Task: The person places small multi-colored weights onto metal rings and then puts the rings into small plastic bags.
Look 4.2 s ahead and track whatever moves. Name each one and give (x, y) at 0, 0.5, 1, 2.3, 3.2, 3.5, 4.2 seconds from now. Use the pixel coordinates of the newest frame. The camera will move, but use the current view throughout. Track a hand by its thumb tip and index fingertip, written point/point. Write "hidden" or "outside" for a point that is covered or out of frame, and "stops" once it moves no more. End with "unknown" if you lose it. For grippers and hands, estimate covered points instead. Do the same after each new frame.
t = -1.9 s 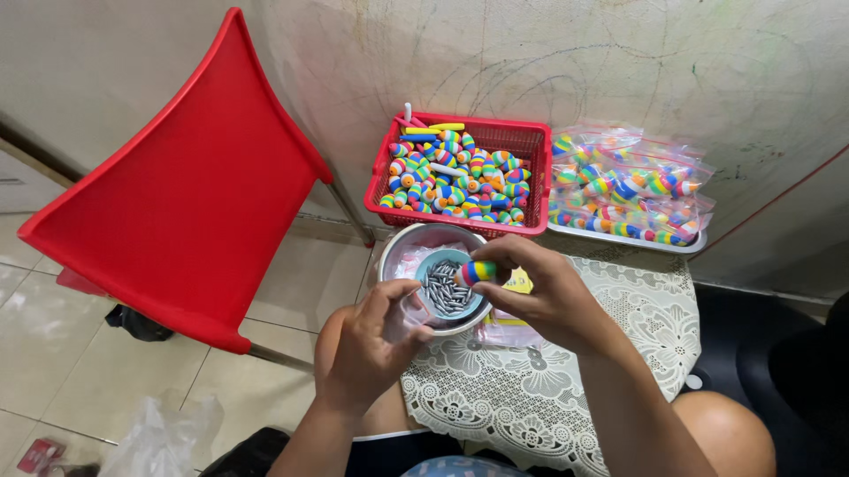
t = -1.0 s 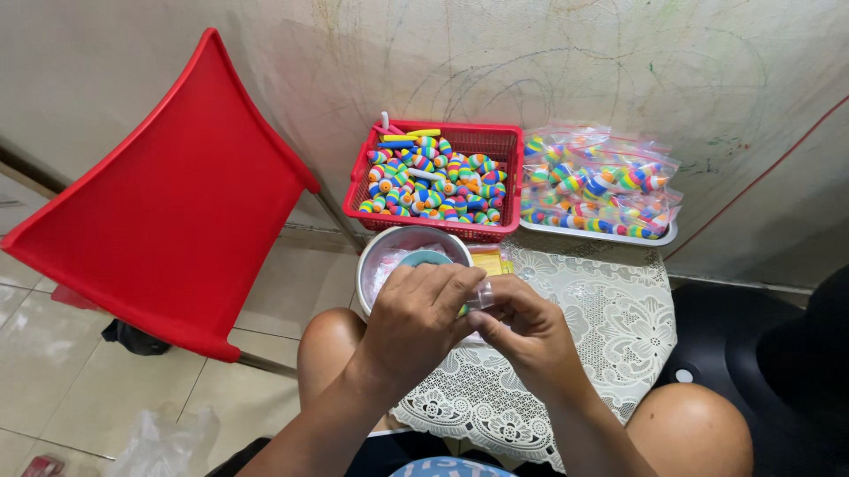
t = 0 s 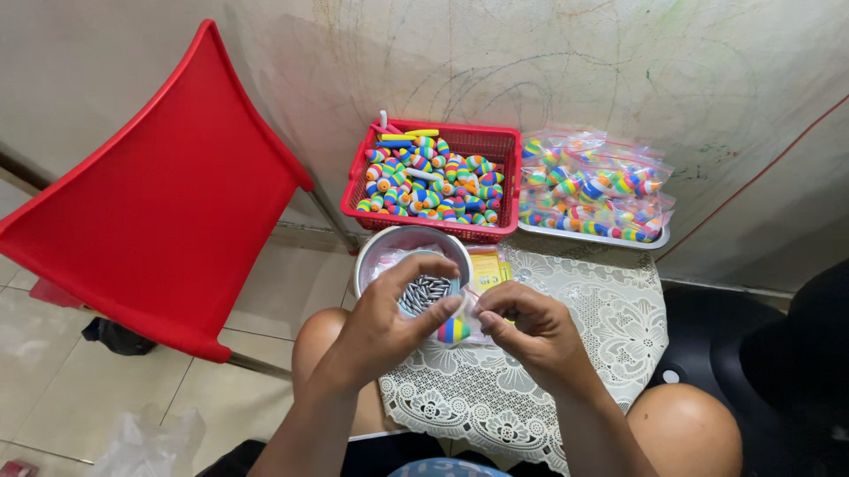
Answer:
small clear zip bag: (458, 319) (473, 325) (477, 324) (470, 317) (449, 318) (460, 319) (462, 326)
left hand: (457, 299)/(457, 274) (480, 306)/(477, 308) (475, 313)/(472, 311) (455, 306)/(453, 298) (475, 319)/(469, 317) (444, 305)/(440, 310) (455, 317)/(455, 320)
right hand: (483, 318)/(478, 319) (487, 307)/(490, 292) (477, 315)/(479, 315) (485, 315)/(487, 316) (476, 322)/(477, 324) (477, 320)/(478, 325) (461, 333)/(451, 322)

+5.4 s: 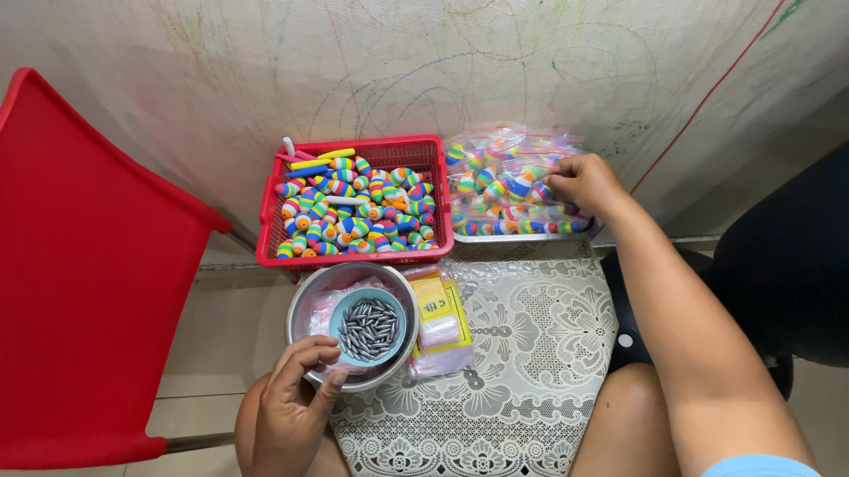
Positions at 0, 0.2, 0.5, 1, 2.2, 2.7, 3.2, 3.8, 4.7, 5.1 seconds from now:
rainbow striped egg-shaped float: (540, 192) (538, 191) (519, 186) stops
small clear zip bag: (544, 187) (544, 186) (524, 183) stops
rainbow striped egg-shaped float: hidden hidden hidden hidden hidden hidden (279, 327) (306, 369) (329, 315) (359, 329)
left hand: (340, 373)/(337, 358) (343, 373)/(340, 355) (339, 372)/(331, 345) (336, 381)/(329, 354) (298, 251)/(283, 237) (305, 225)/(291, 215) (287, 342)/(275, 325) (313, 384)/(297, 360) (333, 333)/(322, 313) (364, 346)/(355, 322)
right hand: (544, 179)/(553, 192) (547, 178)/(554, 168) (571, 168)/(591, 156) (537, 189)/(536, 181) (465, 300)/(467, 299) (455, 313)/(462, 315) (489, 347)/(491, 334) (496, 341)/(499, 330) (497, 347)/(498, 329) (499, 348)/(499, 329)

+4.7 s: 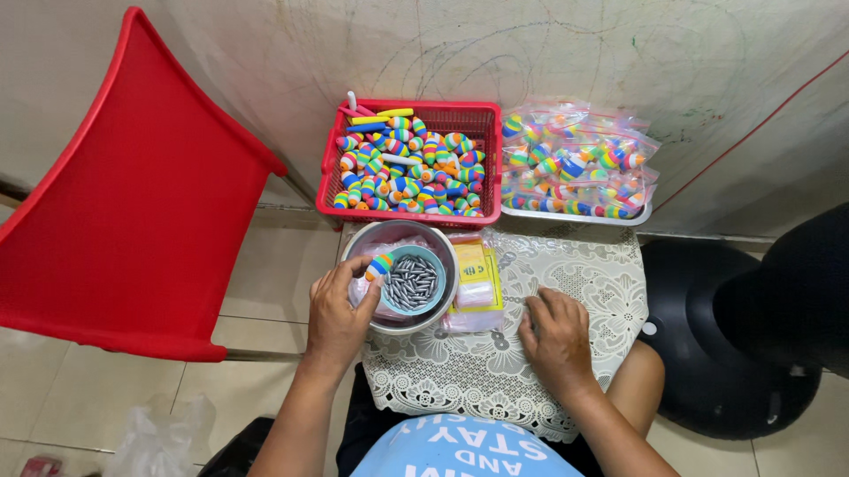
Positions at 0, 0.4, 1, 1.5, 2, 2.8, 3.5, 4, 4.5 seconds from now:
rainbow striped egg-shaped float: (379, 266) (400, 283) stops
small clear zip bag: hidden hidden hidden hidden hidden (378, 249) (386, 259) (449, 300) (465, 298)
left hand: (379, 283)/(371, 264) (403, 297)/(398, 275) (367, 255)/(377, 239) (383, 254)/(377, 246) (379, 254)/(376, 247) (388, 246)/(375, 250) (372, 250)/(368, 249) (424, 293)/(426, 294) (444, 306)/(437, 291)
right hand: (525, 316)/(528, 300) (526, 318)/(529, 301) (526, 315)/(528, 301) (526, 314)/(528, 300) (526, 315)/(529, 299) (526, 315)/(529, 301) (507, 314)/(513, 294) (467, 310)/(476, 298) (491, 302)/(490, 285)

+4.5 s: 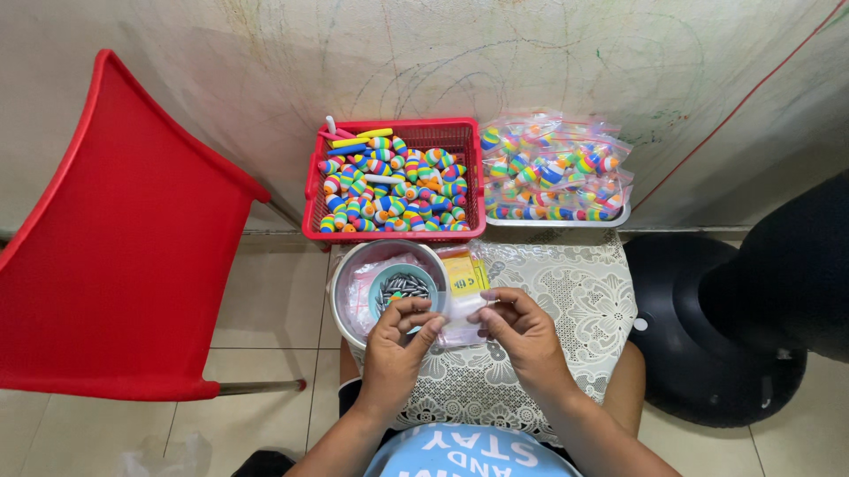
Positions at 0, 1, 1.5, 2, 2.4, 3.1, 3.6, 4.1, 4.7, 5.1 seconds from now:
small clear zip bag: (459, 313) (471, 344) (465, 344) (467, 335) (464, 317) (472, 324) (472, 343) (466, 344) (372, 324) (368, 323)
left hand: (439, 322)/(430, 307) (493, 371)/(486, 332) (482, 351)/(476, 325) (472, 352)/(471, 316) (445, 322)/(449, 328) (484, 359)/(461, 313) (480, 363)/(475, 333) (475, 356)/(468, 338) (383, 333)/(378, 301) (386, 337)/(371, 302)
right hand: (484, 315)/(482, 297) (461, 355)/(489, 364) (467, 361)/(489, 348) (465, 355)/(490, 314) (486, 340)/(481, 329) (484, 338)/(478, 336) (473, 351)/(472, 360) (470, 355)/(468, 357) (412, 314)/(406, 304) (404, 306)/(401, 296)

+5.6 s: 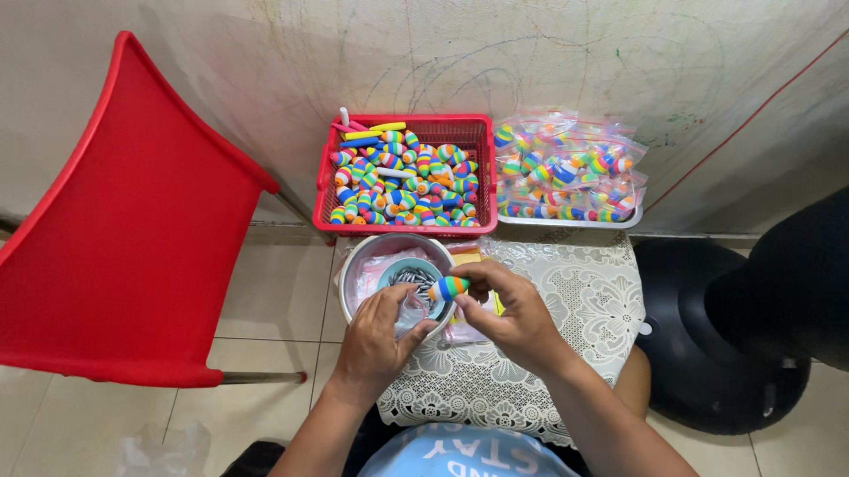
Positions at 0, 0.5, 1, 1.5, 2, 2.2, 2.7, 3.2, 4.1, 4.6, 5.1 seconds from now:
rainbow striped egg-shaped float: (448, 288) (434, 312) (427, 306) (425, 308) (442, 333) (445, 333) (446, 335) (447, 336) (430, 335) (449, 343) (541, 228)
small clear zip bag: (413, 313) (438, 315) (434, 306) (435, 315) (447, 323) (452, 323) (454, 328) (448, 332) (440, 328) (449, 333) (548, 222)
left hand: (433, 326)/(413, 289) (449, 327)/(438, 293) (441, 321)/(423, 310) (443, 314)/(437, 308) (446, 308)/(446, 313) (450, 312)/(450, 315) (452, 316)/(453, 320) (446, 319)/(446, 323) (429, 305)/(430, 310) (447, 321)/(444, 320) (438, 329)/(427, 301)
right hand: (456, 299)/(448, 274) (431, 327)/(434, 308) (456, 316)/(448, 319) (455, 326)/(449, 327) (457, 330)/(456, 336) (463, 323)/(468, 299) (456, 321)/(454, 320) (448, 325)/(450, 330) (452, 332)/(462, 345) (446, 336)/(439, 337) (562, 223)/(553, 226)

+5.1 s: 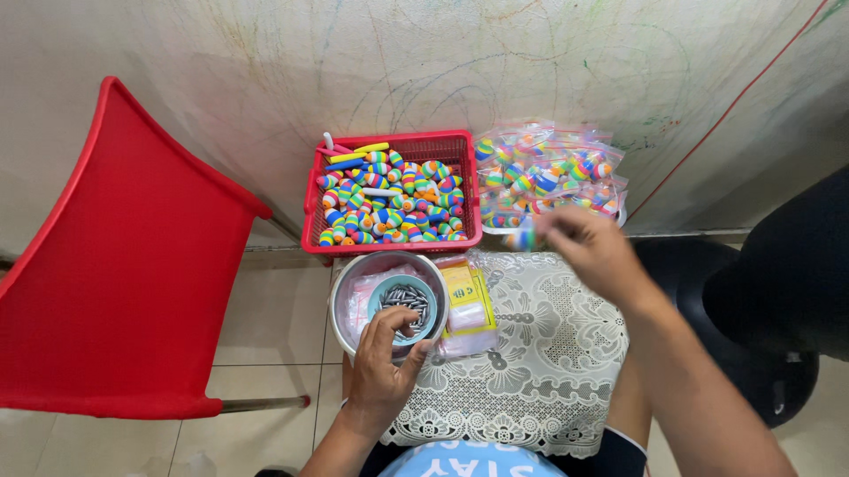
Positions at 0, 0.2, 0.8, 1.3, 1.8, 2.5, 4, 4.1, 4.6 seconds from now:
rainbow striped egg-shaped float: (523, 238) (594, 144) (587, 176) (573, 182) (571, 188) hidden (562, 186) stops
small clear zip bag: (529, 232) (598, 140) (591, 170) (575, 178) (571, 184) hidden (565, 183) stops
left hand: (426, 345)/(415, 318) (421, 349)/(411, 324) (424, 348)/(417, 335) (441, 355)/(436, 344) (443, 358)/(439, 346) (440, 360)/(436, 345) (330, 248)/(329, 248) (345, 238)/(343, 237) (394, 183)/(393, 176)
right hand: (545, 232)/(536, 235) (610, 137)/(611, 141) (605, 168)/(600, 171) (584, 169)/(583, 177) (575, 184)/(578, 181) (549, 204)/(551, 193) (523, 319)/(523, 301) stops

